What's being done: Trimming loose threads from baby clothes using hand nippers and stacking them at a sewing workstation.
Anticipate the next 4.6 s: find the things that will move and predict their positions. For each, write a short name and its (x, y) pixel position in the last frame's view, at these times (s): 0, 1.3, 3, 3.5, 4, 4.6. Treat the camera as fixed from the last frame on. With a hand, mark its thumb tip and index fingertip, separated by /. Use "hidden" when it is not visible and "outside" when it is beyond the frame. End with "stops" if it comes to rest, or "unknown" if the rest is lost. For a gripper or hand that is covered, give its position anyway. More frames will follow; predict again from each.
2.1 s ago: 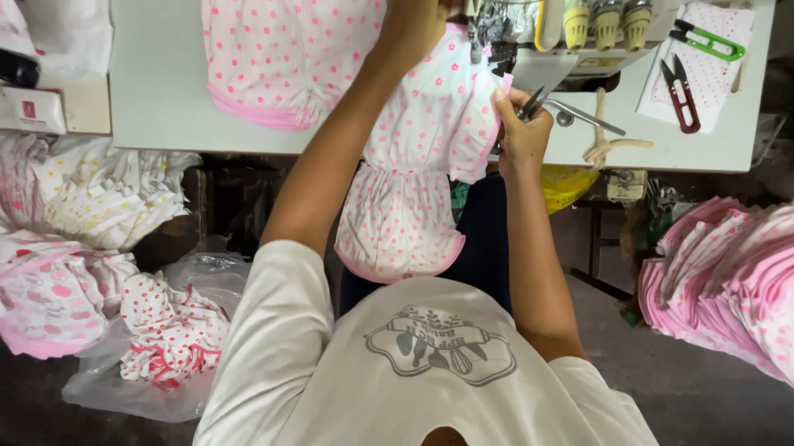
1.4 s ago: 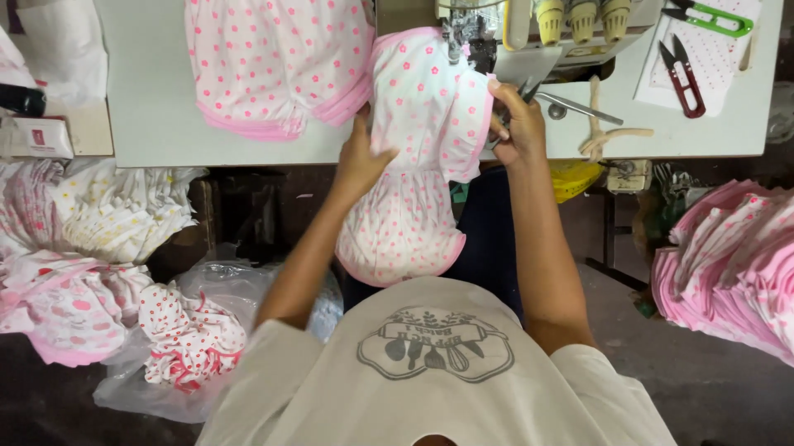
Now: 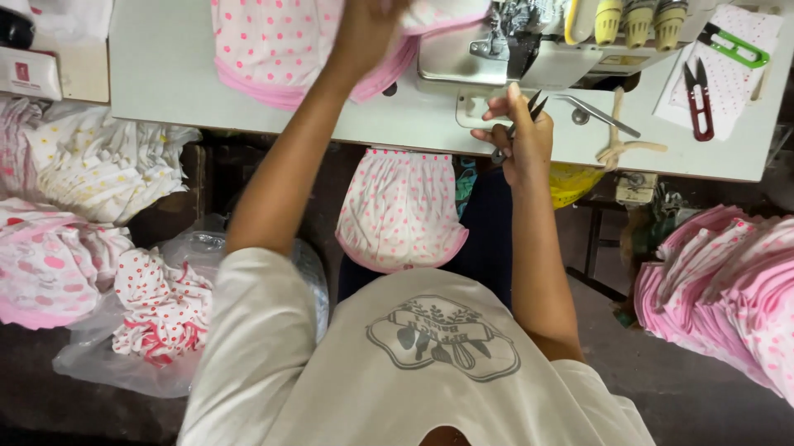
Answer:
black thread nippers: (526, 118) (485, 92) hidden (439, 259) hidden hidden
pink-dotted white baby shorts: (428, 17) (435, 96) (343, 89) hidden hidden (294, 8)
pink-dotted white baby shorts: (399, 211) (399, 211) (399, 211) (400, 227) (395, 218) (380, 220)
left hand: (397, 29)/(440, 36) (443, 38)/(455, 2) unknown
right hand: (515, 85)/(492, 105) (471, 74)/(479, 84) (402, 114)/(388, 102) (426, 263)/(421, 254) (428, 186)/(424, 184) (407, 188)/(406, 181)

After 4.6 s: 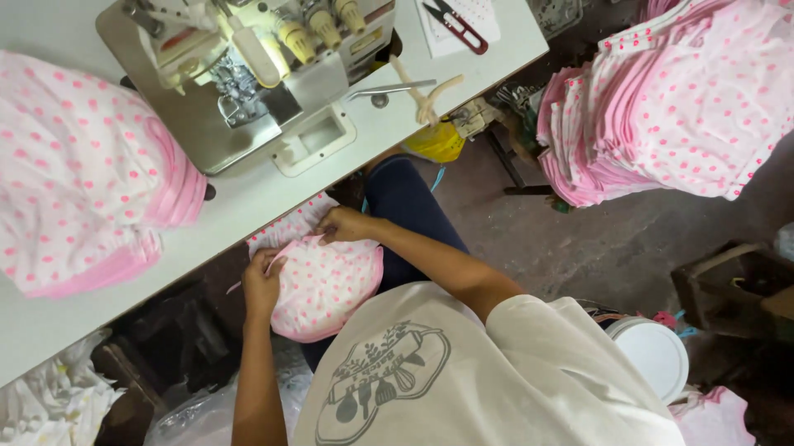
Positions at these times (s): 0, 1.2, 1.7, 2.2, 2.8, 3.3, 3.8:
black thread nippers: hidden (347, 155) (365, 153) (344, 121) (341, 122) (328, 109) (327, 112)
pink-dotted white baby shorts: (323, 282) (289, 191) (303, 193) (289, 172) (264, 150) (261, 151) (251, 151)
left hand: (285, 257)/(283, 252) (234, 205)/(241, 207) (264, 211)/(254, 211) (242, 112)/(235, 105) (240, 116)/(211, 82) unknown
right hand: (319, 244)/(315, 238) (310, 175)/(312, 170) (332, 160)/(339, 166) (308, 138)/(308, 121) (302, 125)/(310, 123) (292, 115)/(299, 110) (291, 107)/(300, 125)

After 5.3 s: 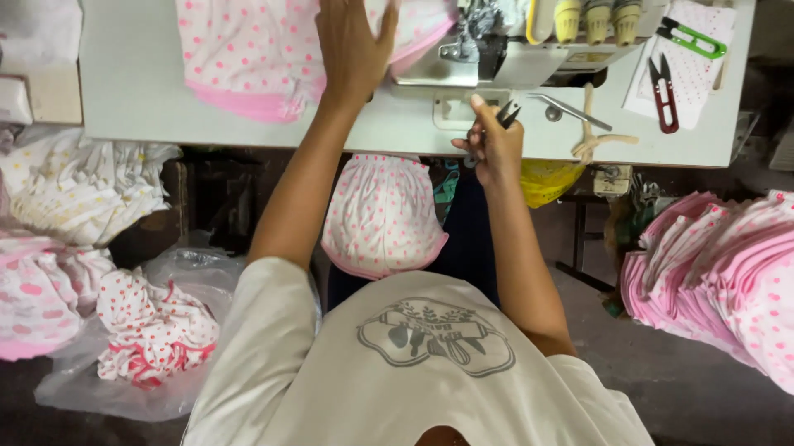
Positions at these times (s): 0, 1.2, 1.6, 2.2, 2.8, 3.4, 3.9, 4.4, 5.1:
black thread nippers: (504, 119) (502, 131) (441, 86) (459, 73) (467, 162) (446, 165) (453, 78) (419, 185) (428, 223)
pink-dotted white baby shorts: (403, 27) (435, 100) (408, 97) (408, 127) (373, 209) (369, 245) (240, 95) hidden hidden
left hand: (398, 13)/(386, 1) (454, 70)/(455, 33) unknown
right hand: (473, 99)/(480, 126) (477, 112)/(486, 113) (433, 71)/(438, 81) (446, 72)/(440, 69) (438, 165)/(451, 149) (428, 176)/(427, 156) (384, 65)/(375, 55) (408, 187)/(394, 187) (413, 232)/(416, 232)

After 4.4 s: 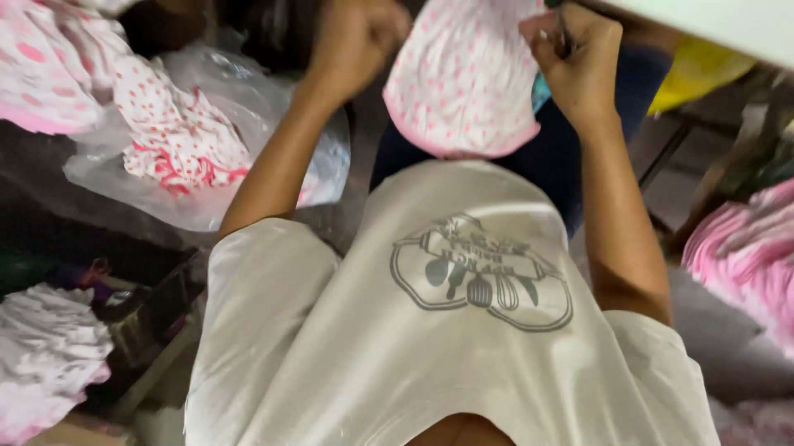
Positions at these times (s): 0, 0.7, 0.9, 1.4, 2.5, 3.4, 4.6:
black thread nippers: (562, 37) (533, 96) (539, 92) (553, 83) (659, 59) outside outside
pink-dotted white baby shorts: (465, 81) (492, 86) (491, 71) (504, 85) outside hidden hidden
right hand: (542, 36)/(524, 30) (508, 103)/(512, 104) (555, 39)/(547, 35) (520, 85)/(516, 89) (608, 35)/(615, 34) outside outside

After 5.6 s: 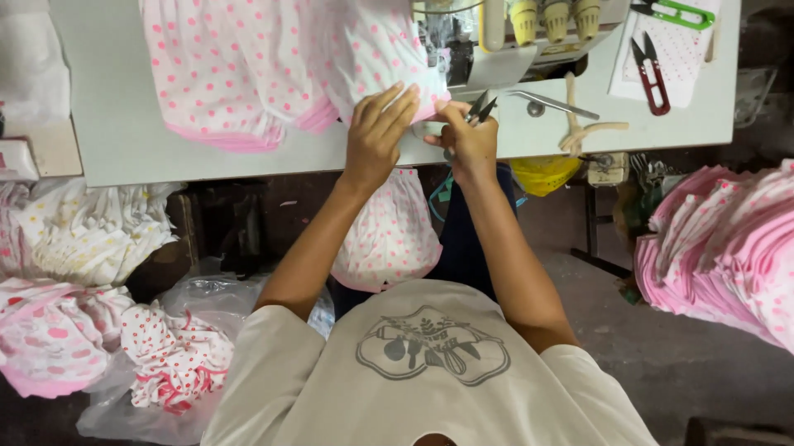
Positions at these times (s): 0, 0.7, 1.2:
black thread nippers: (475, 114) (487, 120) (451, 115)
pink-dotted white baby shorts: (382, 59) (364, 40) (387, 103)
left hand: (384, 122)/(419, 98) (350, 6)/(332, 28) (385, 93)/(399, 82)
right hand: (437, 102)/(438, 115) (464, 96)/(458, 128) (416, 109)/(427, 117)

